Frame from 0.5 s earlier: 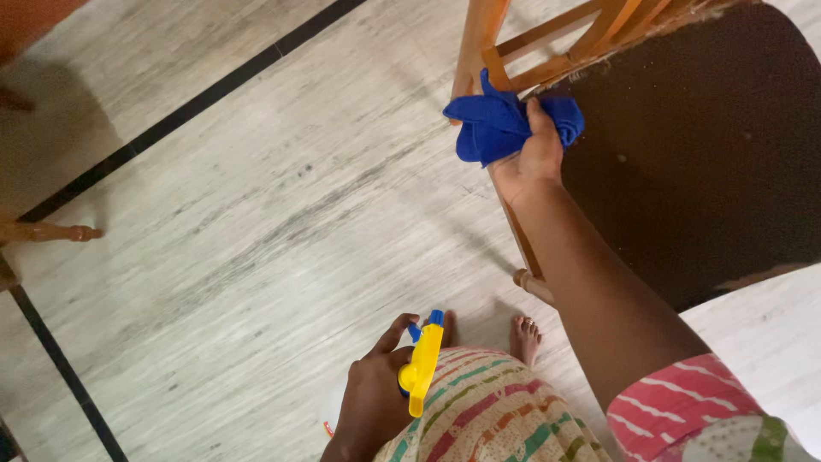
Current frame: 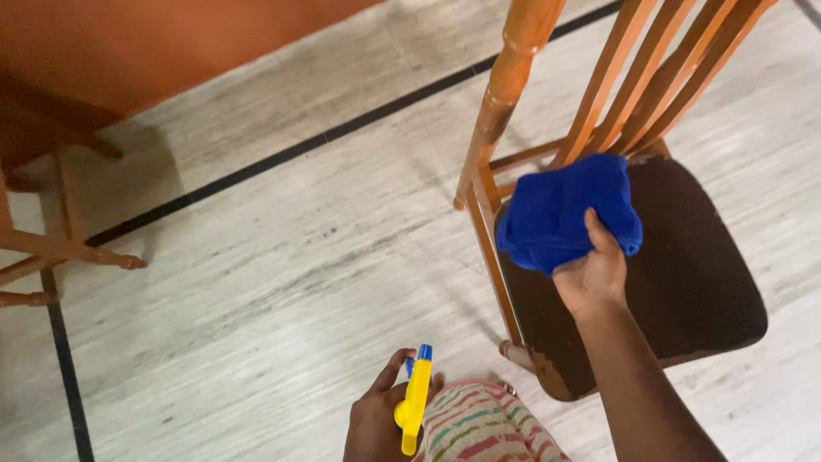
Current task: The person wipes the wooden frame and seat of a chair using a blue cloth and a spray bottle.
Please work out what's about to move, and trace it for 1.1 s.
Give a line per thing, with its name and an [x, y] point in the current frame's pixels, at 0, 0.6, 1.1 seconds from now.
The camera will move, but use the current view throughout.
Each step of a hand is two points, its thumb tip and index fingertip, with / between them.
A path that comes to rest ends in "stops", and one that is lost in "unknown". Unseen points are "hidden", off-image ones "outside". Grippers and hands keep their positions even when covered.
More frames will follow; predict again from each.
blue cloth: [570, 213] [769, 222] hidden
spray bottle with yellow and blue nozzle: [412, 408] outside [194, 455]
left hand: [413, 414]/[441, 377] outside/[312, 428] [215, 440]/[217, 368]
right hand: [591, 212]/[578, 190] [802, 235]/[804, 179] unknown

